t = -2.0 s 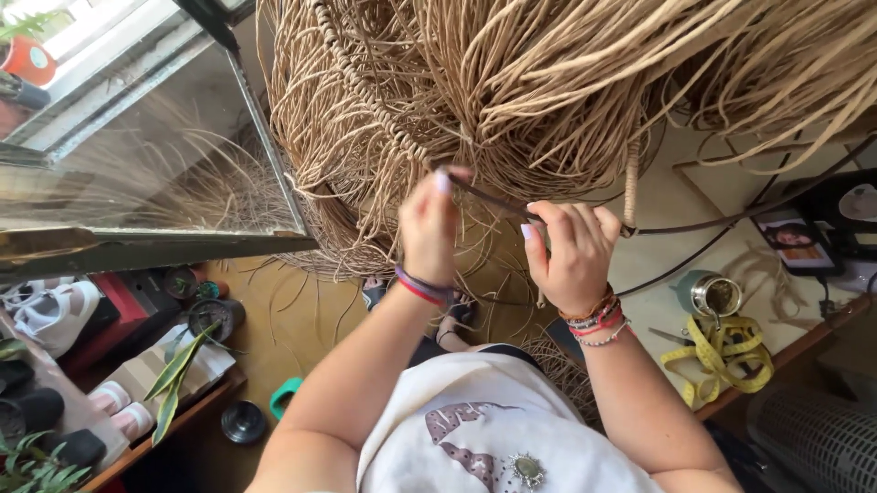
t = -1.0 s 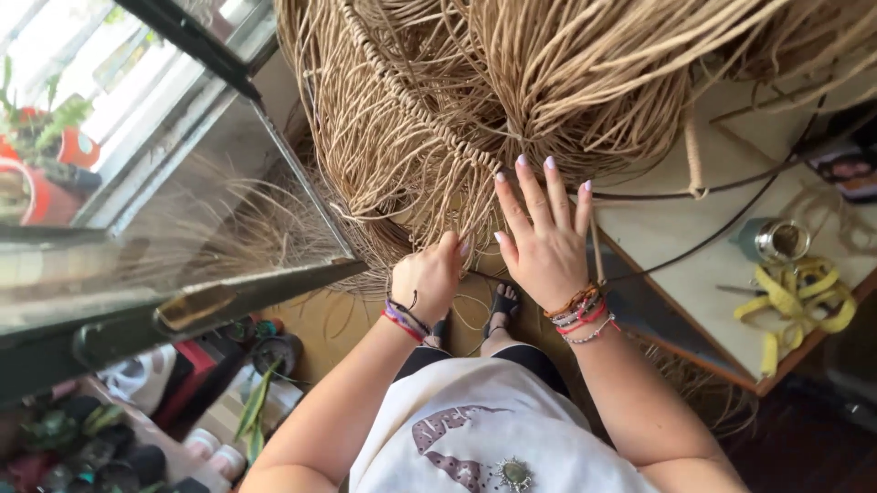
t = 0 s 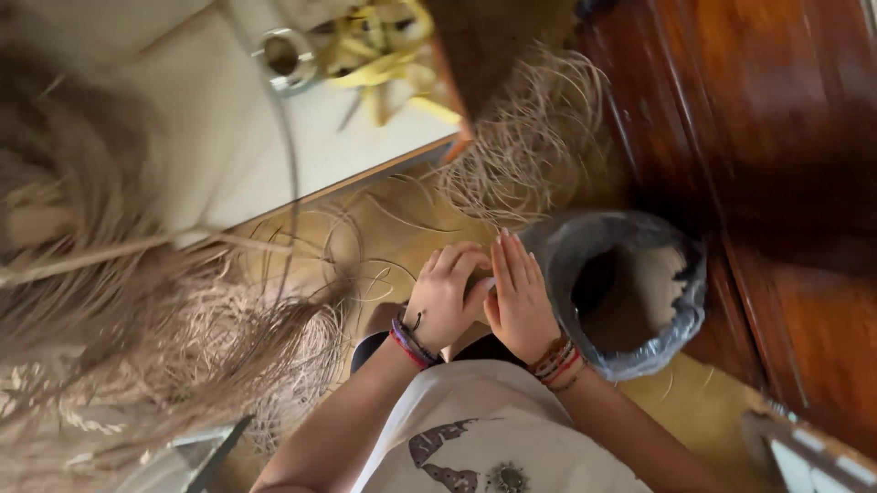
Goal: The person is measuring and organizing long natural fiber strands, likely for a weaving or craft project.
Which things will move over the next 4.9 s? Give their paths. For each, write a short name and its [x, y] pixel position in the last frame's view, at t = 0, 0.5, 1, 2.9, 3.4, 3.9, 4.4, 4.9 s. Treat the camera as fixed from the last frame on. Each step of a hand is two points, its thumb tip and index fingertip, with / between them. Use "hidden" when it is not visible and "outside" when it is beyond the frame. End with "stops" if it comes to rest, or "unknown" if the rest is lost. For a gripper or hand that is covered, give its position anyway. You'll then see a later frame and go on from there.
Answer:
tan fiber strand: hidden hidden hidden [732, 252] [672, 161] [608, 170] [669, 187] [659, 239]
left hand: [492, 282]/[485, 267] [609, 228]/[604, 220] [518, 225]/[503, 222] [589, 291]/[593, 287] [670, 202]/[686, 214] [642, 187]/[654, 159] [628, 266]/[646, 221] [619, 253]/[635, 277]
right hand: [489, 290]/[492, 241] [590, 249]/[614, 210] [565, 242]/[580, 218] outside/[825, 176] [639, 257]/[617, 246] [601, 281]/[615, 284] [670, 220]/[651, 255] [767, 151]/[720, 154]

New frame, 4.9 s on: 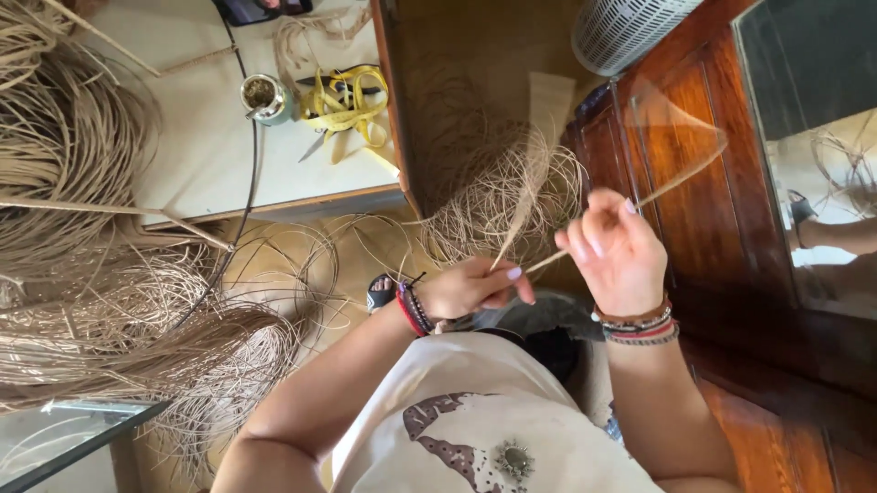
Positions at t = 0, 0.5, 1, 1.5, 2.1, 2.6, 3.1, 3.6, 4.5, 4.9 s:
tan fiber strand: [545, 260] [522, 229] [524, 218] [497, 239] [494, 256] [384, 279] [287, 308] [281, 323] [259, 340] [258, 341]
left hand: [517, 267]/[528, 291] [540, 246]/[549, 275] [532, 257]/[532, 215] [476, 211]/[525, 199] [497, 286]/[476, 285] [289, 309]/[295, 295] [251, 349]/[256, 337] [263, 355]/[258, 333] [264, 360]/[244, 320] [246, 392]/[204, 338]
right hand: [624, 206]/[592, 201] [533, 278]/[520, 266] [526, 221]/[514, 232] [515, 262]/[498, 273] [522, 260]/[513, 263] [460, 246]/[451, 244] [342, 287]/[336, 288] [315, 304]/[306, 301] [268, 333]/[272, 337] [269, 337]/[275, 333]

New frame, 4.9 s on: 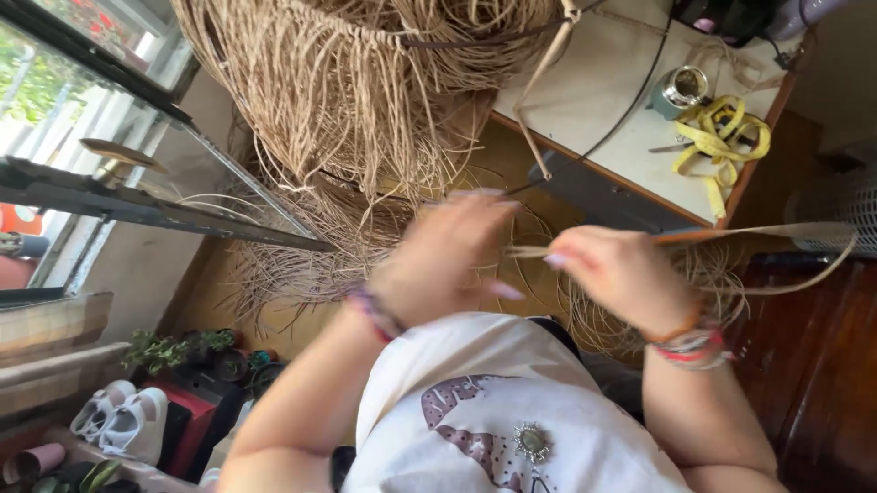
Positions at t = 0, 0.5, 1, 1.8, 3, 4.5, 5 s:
tan fiber strand: [545, 252] [537, 249] [519, 252] [520, 180] [507, 85] [521, 81] [508, 106]
left hand: [509, 286]/[501, 214] [517, 291]/[522, 205] [515, 293]/[522, 208] [515, 189]/[503, 193] [522, 162]/[522, 146] [512, 73]/[498, 59] [530, 136]/[519, 140]
right hand: [567, 256]/[564, 256] [541, 257]/[543, 253] [521, 254]/[522, 254] [540, 172]/[532, 180] [558, 66]/[535, 60] [526, 89]/[525, 82] [535, 123]/[527, 126]

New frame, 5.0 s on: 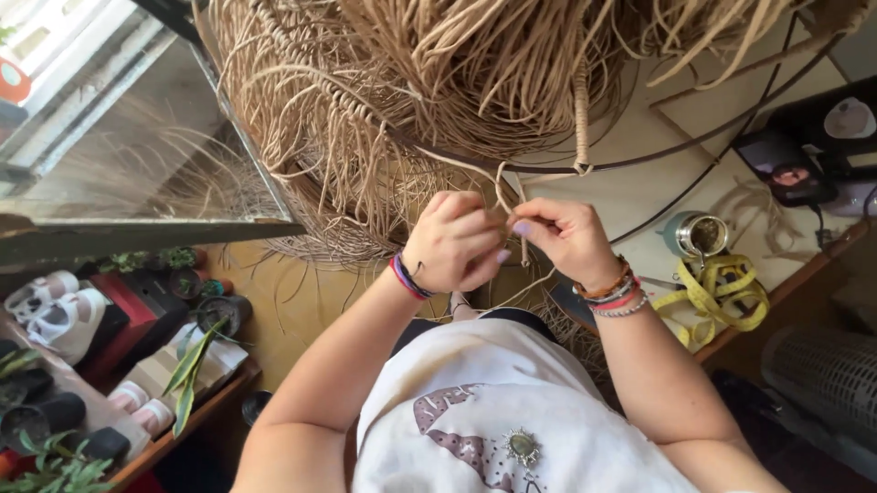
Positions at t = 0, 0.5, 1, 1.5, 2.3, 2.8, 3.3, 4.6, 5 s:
tan fiber strand: [503, 200] [503, 206] [503, 203] [497, 205] [493, 212] [493, 207] [496, 214] [488, 221] [486, 221]
left hand: [508, 244]/[499, 239] [486, 238]/[479, 250] [508, 250]/[507, 251] [501, 256]/[490, 261] [494, 272]/[482, 288] [501, 233]/[496, 261] [468, 271]/[465, 279] [494, 268]/[476, 277] [491, 253]/[475, 266]
right hand: [523, 224]/[515, 222] [522, 213]/[510, 210] [519, 215]/[506, 200] [519, 214]/[507, 203] [518, 223]/[503, 214] [517, 223]/[504, 217] [517, 222]/[511, 218] [512, 228]/[504, 227] [506, 235]/[503, 231]

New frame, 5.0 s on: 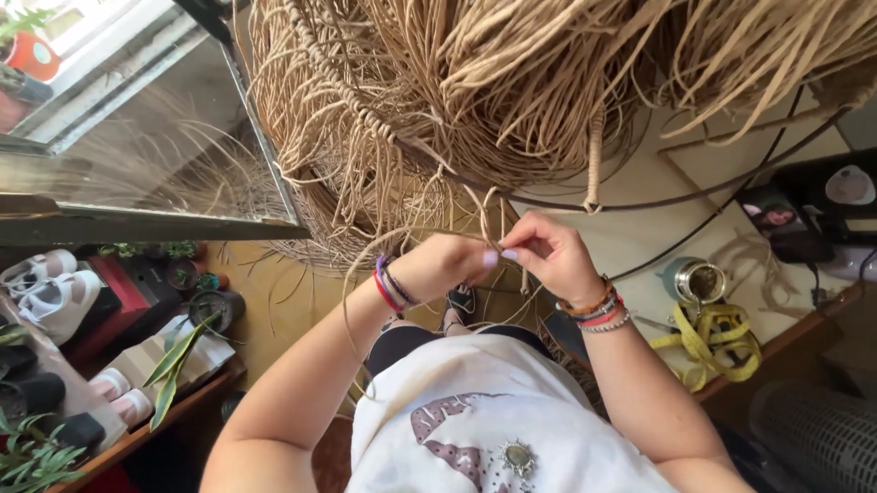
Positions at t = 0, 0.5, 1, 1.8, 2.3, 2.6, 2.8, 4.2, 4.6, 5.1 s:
tan fiber strand: [491, 236] [486, 215] [483, 222] [473, 231] [477, 230] [490, 205] [490, 215] [369, 173] [421, 194] hidden
left hand: [493, 267]/[477, 279] [476, 229]/[492, 224] [401, 119]/[409, 172] [413, 259]/[441, 293] [475, 196]/[501, 181] [480, 194]/[499, 204] [476, 200]/[499, 215] [357, 187]/[348, 202] [421, 224]/[404, 210] outside
right hand: [509, 250]/[506, 246] [505, 246]/[506, 235] [508, 241]/[487, 242] [479, 234]/[448, 235] [458, 295]/[466, 289] [514, 195]/[511, 173] [500, 205]/[504, 185] [421, 136]/[423, 73] [464, 248]/[488, 199] outside

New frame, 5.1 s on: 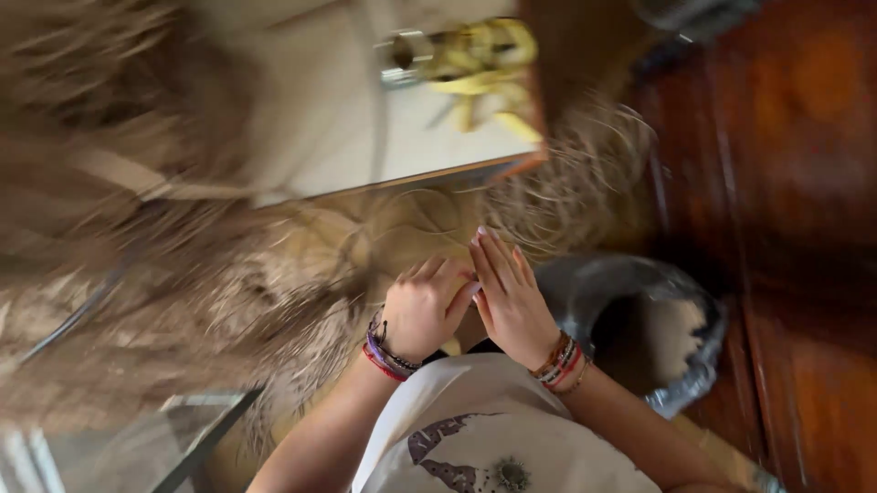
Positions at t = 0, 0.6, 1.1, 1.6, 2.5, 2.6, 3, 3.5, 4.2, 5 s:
tangled tan fiber strands: hidden hidden hidden [559, 233] [871, 131] [866, 148] [863, 154] [841, 64] [798, 89] [824, 93]
left hand: [474, 284]/[465, 277] [702, 224]/[699, 219] [597, 224]/[594, 220] [562, 238]/[557, 240] [872, 146]/[855, 168] [874, 172]/[836, 191] [871, 185]/[828, 192] [853, 46]/[861, 65] [778, 89]/[797, 102] [828, 72]/[848, 90]
right hand: [474, 288]/[467, 240] [682, 240]/[705, 199] [621, 223]/[635, 199] [607, 219]/[614, 210] [848, 209]/[820, 196] [865, 189]/[838, 179] [856, 174]/[854, 191] [796, 238]/[805, 249] [835, 211]/[822, 200] [831, 220]/[839, 233]

